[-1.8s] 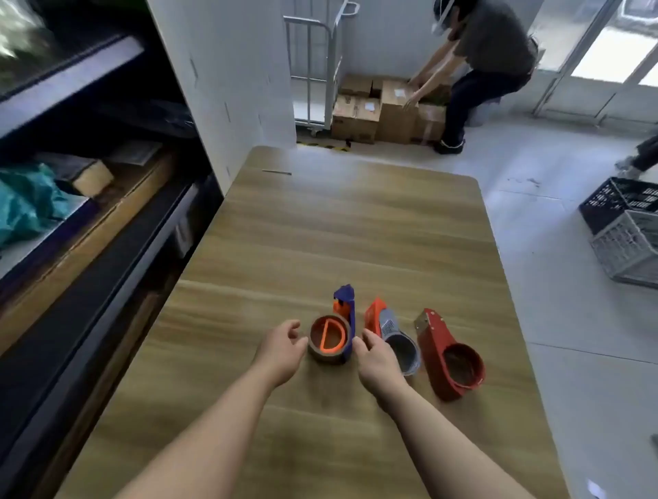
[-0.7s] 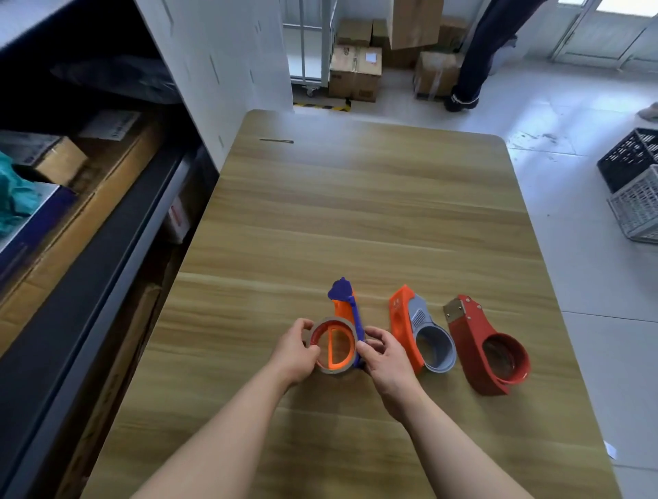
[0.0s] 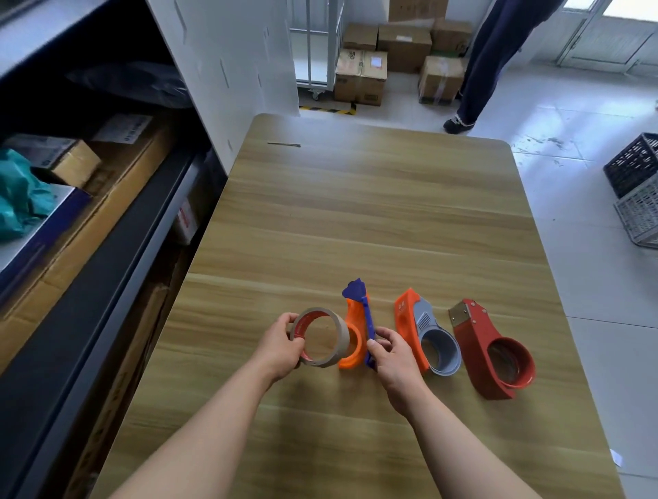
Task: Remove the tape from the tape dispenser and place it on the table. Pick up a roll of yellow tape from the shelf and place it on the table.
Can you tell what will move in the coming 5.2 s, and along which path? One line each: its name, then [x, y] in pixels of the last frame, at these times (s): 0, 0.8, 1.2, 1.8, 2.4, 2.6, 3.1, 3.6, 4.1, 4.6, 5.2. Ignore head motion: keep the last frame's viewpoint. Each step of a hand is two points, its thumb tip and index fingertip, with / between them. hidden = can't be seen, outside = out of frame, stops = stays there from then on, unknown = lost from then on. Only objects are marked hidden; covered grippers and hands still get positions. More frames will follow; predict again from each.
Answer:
brownish tape roll with red core: [320, 337] [275, 343] [234, 359] stops
left hand: [299, 339]/[304, 322] [256, 346]/[250, 331] [209, 362]/[205, 349] [168, 349]/[168, 329] outside unknown
right hand: [368, 341]/[371, 329] [311, 343]/[305, 321] [268, 361]/[252, 345] [216, 355]/[219, 328] outside unknown

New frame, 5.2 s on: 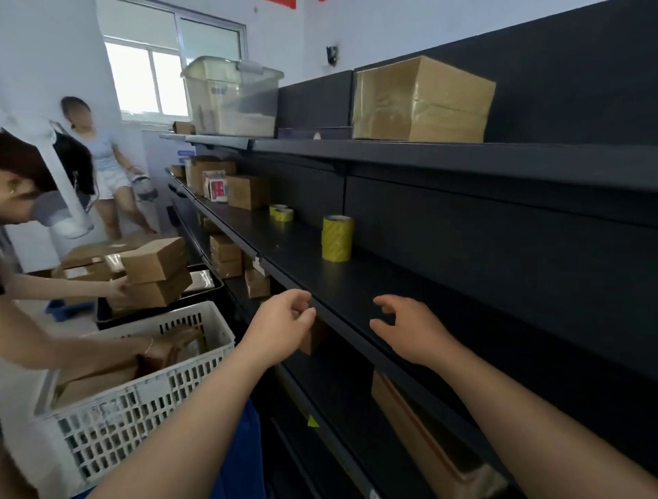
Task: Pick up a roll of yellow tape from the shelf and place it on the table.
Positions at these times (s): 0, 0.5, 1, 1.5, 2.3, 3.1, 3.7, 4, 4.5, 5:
yellow tape roll: [337, 225] [337, 225] [337, 225] [338, 221] [349, 225] [575, 413] hidden hidden hidden hidden
yellow tape roll: [336, 241] [336, 241] [336, 241] [336, 240] [343, 249] [513, 452] hidden hidden hidden hidden
left hand: [313, 305]/[312, 290] [317, 263]/[310, 250] [319, 239]/[310, 233] [330, 237]/[328, 224] [339, 247]/[344, 231] [500, 447]/[563, 407] unknown
right hand: [368, 318]/[372, 293] [350, 268]/[359, 255] [342, 246]/[359, 237] [336, 237]/[352, 226] [340, 248]/[360, 236] [506, 455]/[591, 459] unknown

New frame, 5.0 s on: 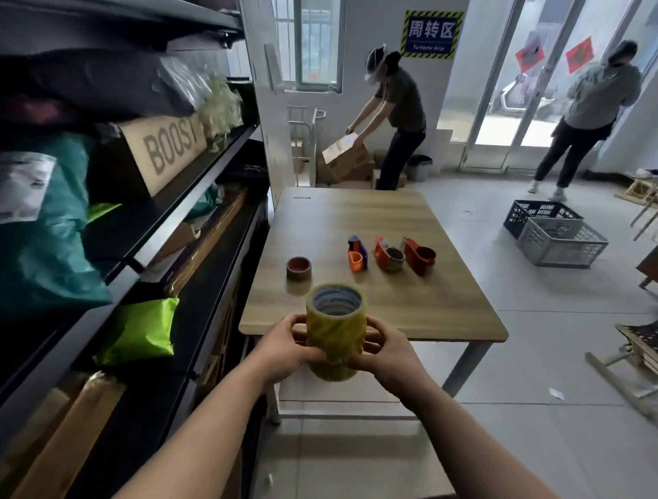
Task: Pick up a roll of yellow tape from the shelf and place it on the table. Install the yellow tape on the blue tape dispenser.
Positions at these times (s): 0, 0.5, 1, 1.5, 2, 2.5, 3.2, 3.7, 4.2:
yellow tape roll: [335, 312] [308, 263] [296, 264] [295, 275] [297, 260] [339, 241] [351, 247] [349, 234] [345, 244]
yellow tape roll: [335, 355] [309, 290] [297, 284] [297, 292] [296, 273] stops
left hand: [326, 353]/[315, 315] [303, 296]/[295, 272] [294, 288]/[284, 271] [276, 286]/[277, 280] [285, 265]/[278, 264] [326, 245]/[324, 241] [340, 252]/[338, 245] [342, 241]/[345, 230] [342, 248]/[341, 243]
right hand: [343, 361]/[354, 316] [314, 295]/[322, 272] [302, 291]/[308, 275] [317, 288]/[307, 282] [319, 265]/[303, 262] [354, 250]/[348, 245] [359, 254]/[359, 260] [354, 234]/[351, 239] [343, 240]/[352, 250]

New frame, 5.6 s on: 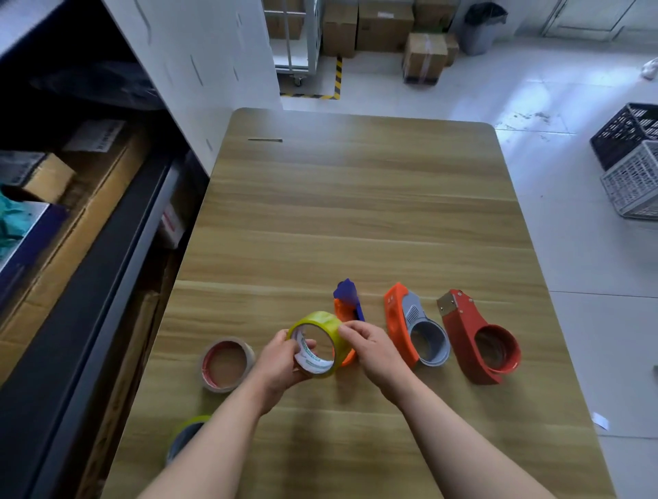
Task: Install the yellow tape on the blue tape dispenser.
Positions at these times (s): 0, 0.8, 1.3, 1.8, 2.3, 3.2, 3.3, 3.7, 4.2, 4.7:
blue and orange tape dispenser: [349, 309] [349, 309] [349, 318] [346, 320] [342, 319] [338, 320] [337, 323] [342, 326] [345, 321] [363, 327]
yellow tape roll: [318, 344] [324, 334] [325, 350] [335, 343] [333, 346] [322, 361] [321, 359] [320, 366] [324, 363] [340, 370]
left hand: [297, 346]/[309, 337] [315, 342]/[297, 329] [306, 346]/[299, 331] [316, 335]/[315, 331] [312, 336]/[325, 339] [303, 336]/[323, 338] [302, 335]/[325, 337] [303, 336]/[322, 343] [308, 335]/[311, 340] [324, 339]/[323, 340]
right hand: [338, 327]/[329, 331] [327, 350]/[320, 333] [364, 333]/[361, 323] [361, 334]/[353, 345] [362, 345]/[352, 328] [354, 372]/[347, 331] [356, 379]/[343, 336] [360, 374]/[343, 345] [367, 375]/[350, 340] [342, 360]/[344, 357]

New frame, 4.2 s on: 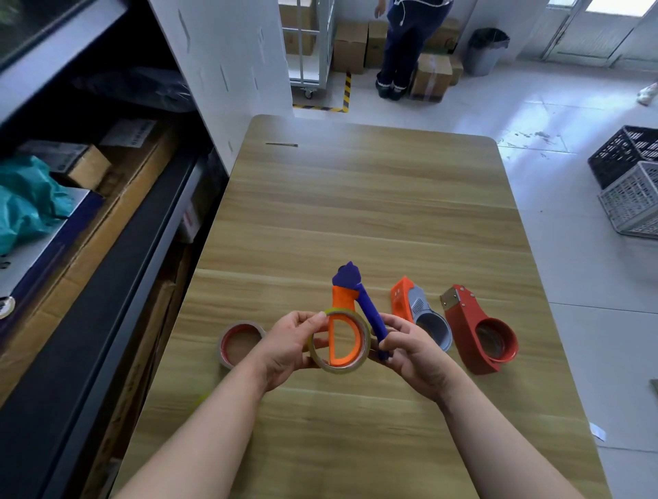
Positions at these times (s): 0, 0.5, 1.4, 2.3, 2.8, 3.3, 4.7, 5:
blue and orange tape dispenser: [356, 309] [373, 313] [359, 328] [393, 319] [382, 317] [373, 316] [380, 314] [370, 328]
yellow tape roll: [338, 341] [353, 346] [347, 361] [380, 357] [376, 357] [380, 366] [389, 362] [365, 374]
left hand: [325, 314]/[326, 320] [339, 318]/[337, 321] [330, 333]/[326, 340] [361, 323]/[361, 315] [354, 290]/[348, 290] [345, 267]/[339, 266] [340, 262]/[339, 263] [337, 281]/[341, 277]
right hand: [377, 351]/[362, 322] [356, 335]/[358, 333] [356, 359]/[350, 347] [398, 320]/[369, 338] [394, 321]/[356, 335] [390, 327]/[355, 341] [393, 312]/[371, 339] [365, 351]/[372, 344]

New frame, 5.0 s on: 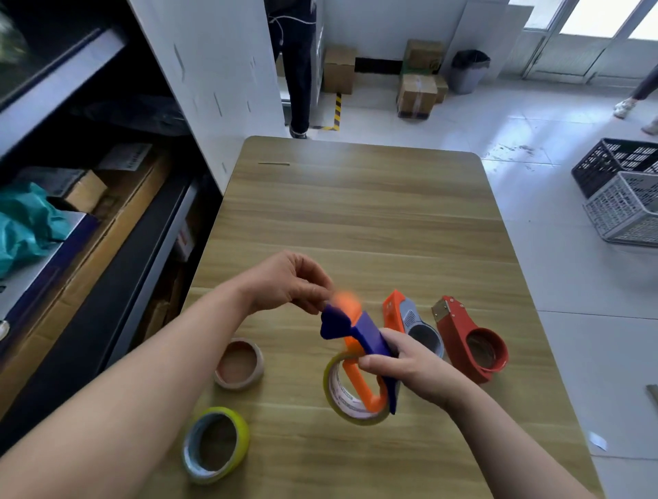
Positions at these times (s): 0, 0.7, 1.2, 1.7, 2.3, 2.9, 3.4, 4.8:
blue and orange tape dispenser: [360, 342] [355, 347] [354, 339] [367, 342] [375, 338] [373, 324] [379, 326] [383, 321]
left hand: [327, 296]/[331, 292] [322, 315]/[329, 285] [331, 289]/[333, 270] [330, 272]/[332, 261] [347, 250]/[341, 232] [371, 261]/[368, 245] [386, 305]/[377, 292] [382, 325]/[367, 290]
right hand: [355, 364]/[363, 357] [348, 383]/[367, 358] [348, 382]/[366, 357] [359, 379]/[379, 357] [359, 368]/[392, 355] [354, 349]/[391, 340] [355, 338]/[393, 336] [377, 358]/[387, 329]

